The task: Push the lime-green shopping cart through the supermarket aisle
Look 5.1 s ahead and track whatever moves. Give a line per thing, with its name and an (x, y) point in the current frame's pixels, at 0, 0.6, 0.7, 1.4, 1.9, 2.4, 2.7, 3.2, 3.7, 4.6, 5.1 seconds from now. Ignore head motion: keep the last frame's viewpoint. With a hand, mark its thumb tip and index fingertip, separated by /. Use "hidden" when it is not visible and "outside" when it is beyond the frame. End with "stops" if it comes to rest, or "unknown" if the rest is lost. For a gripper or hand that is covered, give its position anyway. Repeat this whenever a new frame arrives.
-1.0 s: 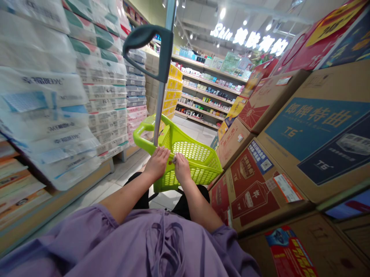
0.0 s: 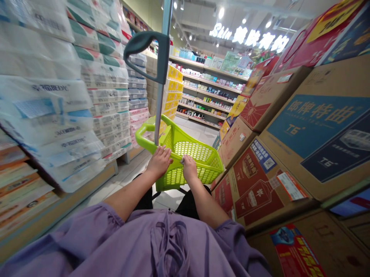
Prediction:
lime-green shopping cart: (185, 157) (184, 157) (185, 157) (182, 153) (175, 146) (170, 145) (167, 145) (167, 145) (171, 148) (176, 147) (177, 147)
small crumpled gray-white wipe: (183, 160) (181, 161) (188, 161) (189, 161) (184, 159) (179, 161) (183, 164) (173, 167) (175, 170) (172, 168) (172, 168)
left hand: (172, 159)/(171, 151) (172, 159)/(171, 151) (172, 160)/(171, 151) (162, 153)/(167, 146) (162, 154)/(168, 146) (168, 163)/(176, 154) (165, 163)/(173, 153) (158, 161)/(165, 150) (159, 166)/(168, 157) (164, 176)/(171, 164) (164, 175)/(170, 164)
right hand: (184, 161)/(180, 157) (186, 162)/(182, 156) (190, 164)/(187, 158) (193, 162)/(188, 162) (187, 163)/(183, 159) (183, 164)/(179, 158) (186, 168)/(182, 162) (175, 171)/(172, 168) (177, 173)/(172, 168) (175, 170)/(172, 164) (175, 169)/(172, 165)

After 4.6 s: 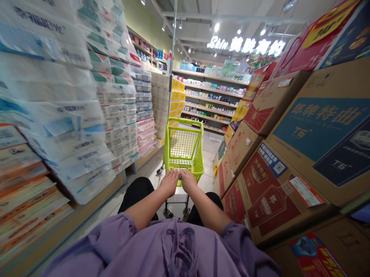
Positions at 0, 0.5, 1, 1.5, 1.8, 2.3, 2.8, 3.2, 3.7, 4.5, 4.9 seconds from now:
left hand: (173, 184)/(179, 171) (173, 183)/(178, 171) (171, 183)/(177, 172) (169, 183)/(175, 171) (170, 185)/(177, 171) (172, 184)/(177, 172) (171, 184)/(177, 171) (171, 185)/(177, 172) (170, 185)/(177, 172) (166, 182)/(174, 170) (166, 181)/(171, 171)
right hand: (184, 177)/(179, 171) (183, 176)/(180, 173) (183, 178)/(179, 173) (187, 178)/(182, 172) (187, 177)/(183, 172) (184, 177)/(180, 173) (182, 177)/(179, 175) (190, 178)/(187, 176) (195, 177)/(191, 175) (178, 182)/(174, 174) (187, 177)/(180, 172)

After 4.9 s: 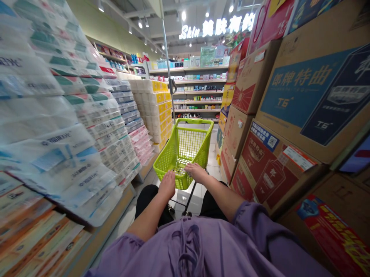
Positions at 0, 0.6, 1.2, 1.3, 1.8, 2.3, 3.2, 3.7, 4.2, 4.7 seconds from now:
lime-green shopping cart: (184, 153) (184, 152) (182, 153) (181, 153) (177, 157) (178, 158) (176, 158) (175, 156) (173, 162) (179, 167)
left hand: (171, 183)/(174, 173) (176, 187)/(177, 172) (169, 185)/(172, 178) (167, 186)/(170, 179) (166, 190)/(167, 178) (175, 181)/(172, 174) (159, 176)/(152, 169) (170, 178)/(168, 168) (160, 179)/(157, 174) (165, 182)/(164, 178)
right hand: (190, 174)/(182, 171) (184, 175)/(178, 171) (180, 176)/(173, 173) (181, 174)/(175, 172) (174, 178)/(168, 175) (181, 174)/(176, 171) (179, 170)/(170, 165) (186, 162)/(180, 161) (179, 171)/(176, 169) (187, 171)/(185, 169)

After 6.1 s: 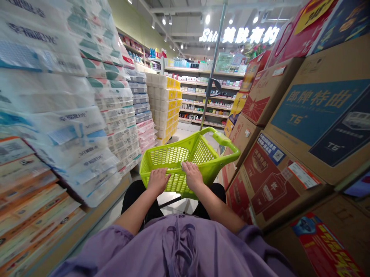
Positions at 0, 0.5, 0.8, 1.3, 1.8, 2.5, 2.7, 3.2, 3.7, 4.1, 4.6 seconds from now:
left hand: (170, 174)/(167, 168) (181, 172)/(186, 163) (185, 171)/(184, 163) (182, 172)/(188, 165) (172, 173)/(177, 166) (151, 176)/(156, 168) (161, 176)/(166, 167) (155, 176)/(160, 168) (170, 175)/(175, 167) (178, 175)/(183, 166) (161, 174)/(164, 165)
right hand: (189, 172)/(183, 163) (182, 173)/(182, 161) (191, 169)/(189, 162) stops

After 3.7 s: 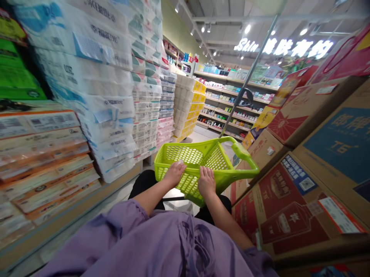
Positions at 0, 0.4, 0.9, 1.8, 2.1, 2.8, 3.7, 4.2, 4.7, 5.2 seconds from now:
small crumpled gray-white wipe: hidden hidden hidden hidden (197, 170) (189, 166) (195, 166) (198, 166) (192, 166) (194, 167)
left hand: (179, 172)/(186, 166) (187, 175)/(194, 167) (171, 169)/(176, 161) (186, 174)/(195, 165) (191, 173)/(195, 163) (185, 174)/(185, 165) (183, 173)/(185, 165) (182, 174)/(184, 165) (186, 175)/(185, 164) (186, 175)/(185, 165)
right hand: (201, 178)/(201, 167) (201, 177)/(200, 167) (200, 177)/(200, 167) (201, 177)/(200, 167) (201, 174)/(201, 162) (190, 172)/(189, 164) (213, 170)/(210, 169) (199, 173)/(197, 165) (193, 174)/(191, 165) (194, 174)/(192, 165)

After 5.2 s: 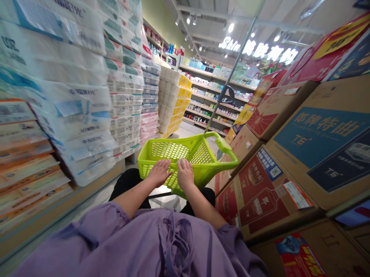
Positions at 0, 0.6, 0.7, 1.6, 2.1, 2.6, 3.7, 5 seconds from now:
left hand: (171, 172)/(170, 161) (171, 171)/(171, 161) (171, 172)/(171, 161) (160, 172)/(163, 164) (149, 175)/(155, 165) (152, 174)/(156, 165) (153, 173)/(157, 163) (179, 170)/(186, 157)
right hand: (180, 171)/(178, 162) (200, 168)/(198, 161) (190, 170)/(187, 162) (168, 171)/(166, 163) (160, 172)/(158, 163) (169, 172)/(167, 165) (196, 166)/(193, 163) (208, 163)/(208, 163)

